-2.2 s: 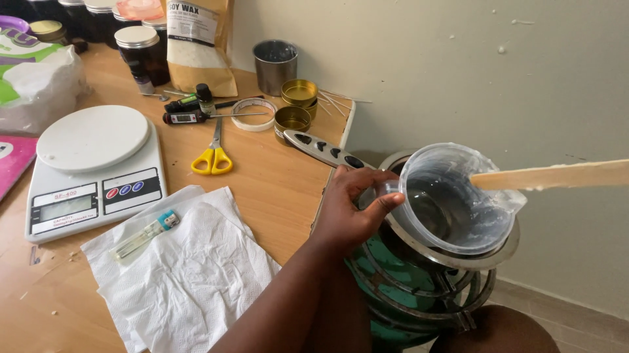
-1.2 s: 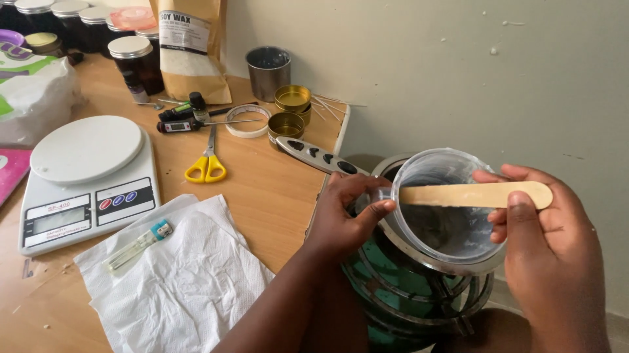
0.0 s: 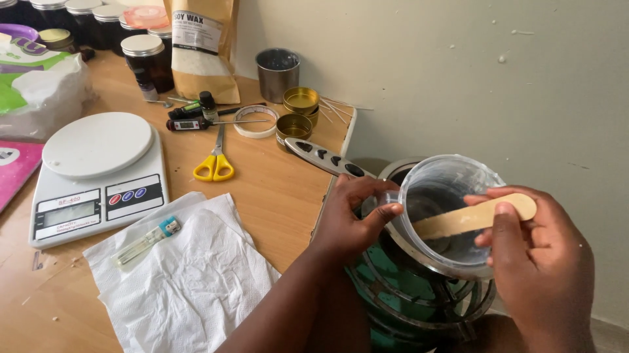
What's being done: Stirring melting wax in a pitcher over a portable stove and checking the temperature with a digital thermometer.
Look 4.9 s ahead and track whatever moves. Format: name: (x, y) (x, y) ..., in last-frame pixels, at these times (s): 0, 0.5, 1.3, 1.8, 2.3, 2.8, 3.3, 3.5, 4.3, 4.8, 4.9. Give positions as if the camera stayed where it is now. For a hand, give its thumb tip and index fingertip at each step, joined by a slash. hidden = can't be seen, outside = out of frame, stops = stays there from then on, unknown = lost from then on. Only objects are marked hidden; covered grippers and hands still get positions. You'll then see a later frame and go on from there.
clear plastic pitcher: (454, 211) (455, 214) (458, 217) (459, 218) (457, 216) (457, 216) (458, 217) (458, 216) (452, 205) (448, 198) (449, 198)
wooden stirring stick: (472, 218) (472, 216) (499, 214) (497, 218) (495, 214) (488, 218) (497, 211) (494, 218) (482, 204) (520, 207) (517, 206)
right hand: (508, 204)/(491, 197) (509, 203)/(491, 198) (536, 207)/(518, 198) (529, 209)/(513, 201) (533, 205)/(518, 197) (524, 207)/(505, 199) (530, 208)/(512, 198) (525, 210)/(509, 201) (513, 202)/(494, 194) (567, 201)/(558, 192) (565, 201)/(553, 189)

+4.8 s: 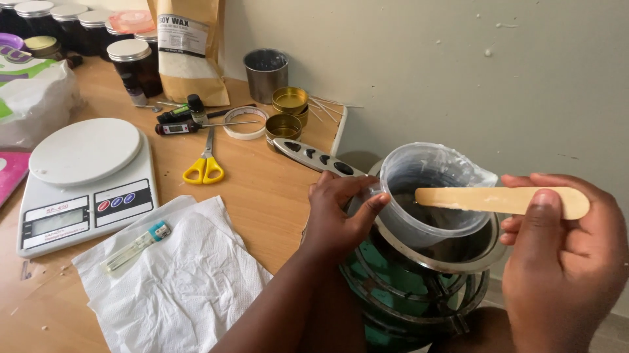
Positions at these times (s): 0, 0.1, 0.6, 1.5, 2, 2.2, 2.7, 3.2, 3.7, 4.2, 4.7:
wooden stirring stick: (501, 200) (499, 198) (514, 201) (475, 204) (457, 203) (448, 208) (444, 230) (436, 227) (438, 218) (502, 213) (491, 221)
right hand: (546, 192)/(538, 183) (544, 192)/(533, 181) (562, 196)/(551, 183) (499, 196)/(489, 184) (487, 199)/(474, 190) (465, 202)/(455, 188) (466, 202)/(449, 194) (467, 199)/(453, 197) (471, 198)/(454, 194) (546, 209)/(527, 196) (556, 218)/(535, 213)

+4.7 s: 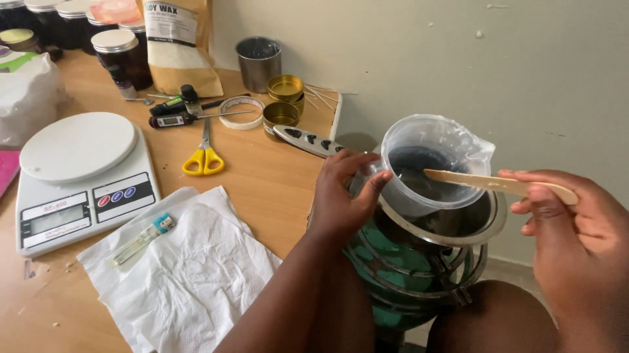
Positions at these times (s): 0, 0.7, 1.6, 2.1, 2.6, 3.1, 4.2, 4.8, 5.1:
clear plastic pitcher: (433, 165) (431, 167) (433, 163) (430, 159) (427, 157) (425, 153) (446, 167) stops
wooden stirring stick: (499, 184) (500, 194) (261, 170) (202, 186) (208, 197) stops
digital probe thermometer: (177, 121) (177, 121) (177, 121) (177, 121) (161, 119) (139, 124) (532, 148) (511, 153) (498, 155)
right hand: (555, 182)/(534, 180) (559, 186)/(539, 185) (299, 168)/(293, 159) (222, 180)/(225, 171) (179, 128)/(172, 128) (164, 125)/(144, 112) (564, 133)/(548, 123) (532, 135)/(537, 114) (514, 140)/(524, 113)

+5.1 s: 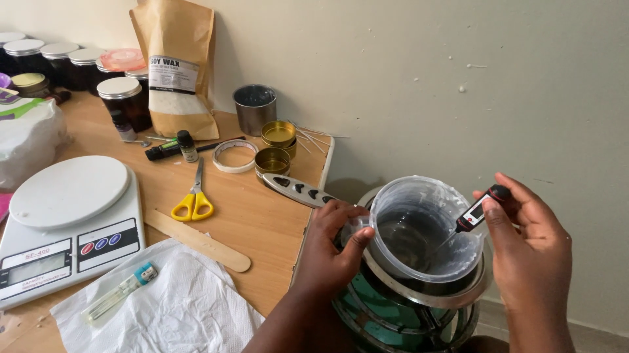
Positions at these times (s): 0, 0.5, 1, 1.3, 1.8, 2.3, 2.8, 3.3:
digital probe thermometer: (477, 214) (457, 218) (454, 218) (452, 219) (456, 223) (455, 223) stops
right hand: (489, 203)/(498, 177) (472, 206)/(480, 183) (469, 208)/(478, 185) (468, 210)/(476, 186) (471, 213)/(478, 191) stops

